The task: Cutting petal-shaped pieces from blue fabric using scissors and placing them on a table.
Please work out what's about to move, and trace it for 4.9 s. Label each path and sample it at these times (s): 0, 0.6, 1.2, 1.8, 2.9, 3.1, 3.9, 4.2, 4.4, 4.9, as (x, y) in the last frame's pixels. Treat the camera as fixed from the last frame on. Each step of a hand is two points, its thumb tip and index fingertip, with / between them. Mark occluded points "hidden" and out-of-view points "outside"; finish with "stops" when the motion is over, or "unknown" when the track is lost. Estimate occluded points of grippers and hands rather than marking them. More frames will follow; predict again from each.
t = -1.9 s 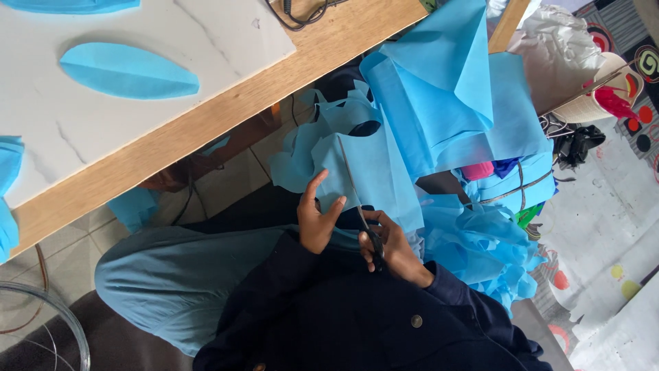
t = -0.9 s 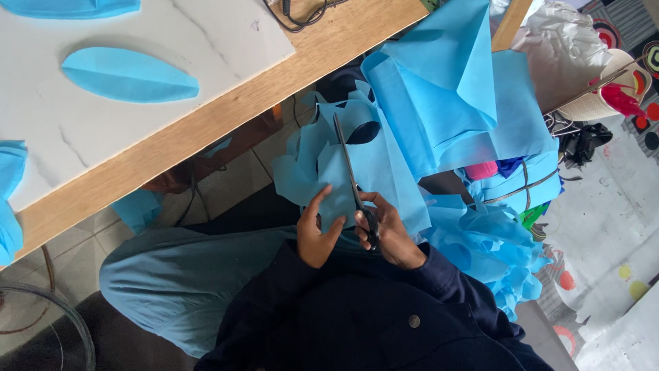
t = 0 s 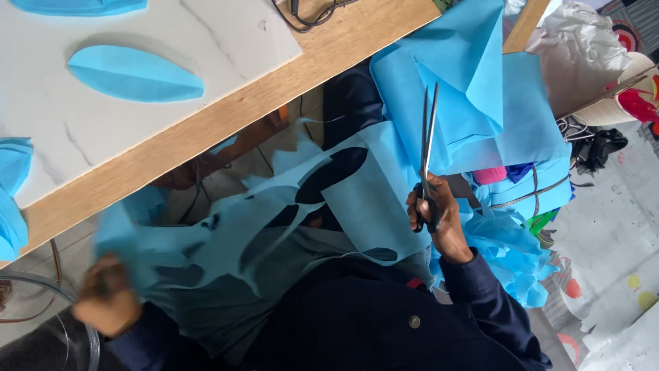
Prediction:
black-handled scissors: (424, 180) (388, 203) (377, 176) (367, 170) (405, 165) (425, 189) (387, 225) (384, 219) (426, 182) outside
large blue fabric sheet: (417, 144) (422, 135) (414, 137) (412, 135) (405, 145) (405, 144) (403, 134) (402, 135) (394, 141) (394, 141)
blue fabric offcut with holes: (221, 232) (238, 195) (235, 196) stops
small blue fabric strip: hidden hidden hidden hidden (365, 248) (366, 241) (306, 198) (293, 197) (224, 193) (191, 194)
left hand: (107, 261)/(115, 258) (349, 147)/(339, 121) (335, 130)/(334, 134) (330, 136)/(334, 140) (376, 272)/(366, 253) (375, 259)/(364, 260) (325, 207)/(328, 200) (310, 206)/(315, 202) (244, 197)/(252, 195) (205, 197)/(203, 196)
right hand: (421, 202)/(420, 176) (398, 211)/(382, 209) (386, 186)/(374, 183) (371, 179)/(365, 175) (422, 187)/(403, 164) (452, 220)/(423, 189) (419, 260)/(402, 223) (421, 251)/(398, 217) (457, 221)/(442, 176) (391, 13)/outside

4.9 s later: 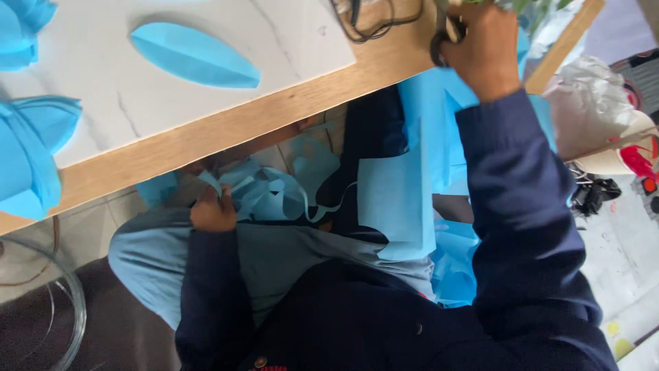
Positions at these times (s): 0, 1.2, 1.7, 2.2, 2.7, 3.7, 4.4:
black-handled scissors: (443, 19) (422, 0) stops
large blue fabric sheet: (427, 155) (427, 155) (427, 155) (427, 155) (427, 155) (427, 155) (441, 160)
blue fabric offcut with holes: (270, 188) (278, 178) (287, 184) (264, 283) (447, 229) hidden hidden
heap of blue fabric scraps: (453, 266) (453, 266) (453, 266) (453, 266) (453, 266) (494, 283) (565, 275)
left hand: (226, 188)/(223, 187) (297, 199)/(295, 189) (304, 193)/(303, 186) (325, 235)/(320, 217) (322, 246)/(322, 206) (340, 216)/(340, 207) (295, 209)/(296, 194)
right hand: (444, 46)/(455, 33) (403, 149)/(415, 114) (368, 205)/(375, 174) (300, 279)/(302, 226) (470, 229)/(470, 213) (437, 290)/(453, 262) (436, 240)/(449, 214)

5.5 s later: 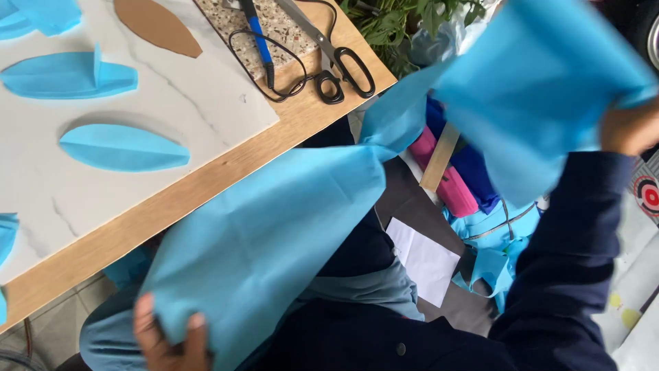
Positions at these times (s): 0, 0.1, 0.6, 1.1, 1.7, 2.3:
large blue fabric sheet: (376, 153) (364, 153) (365, 156) (380, 168) (397, 156) (382, 156)
left hand: (201, 317)/(149, 299) (184, 332)/(140, 318) (224, 336)/(193, 321) (229, 309)/(182, 295) (243, 269)/(221, 253) (238, 248)/(207, 241)

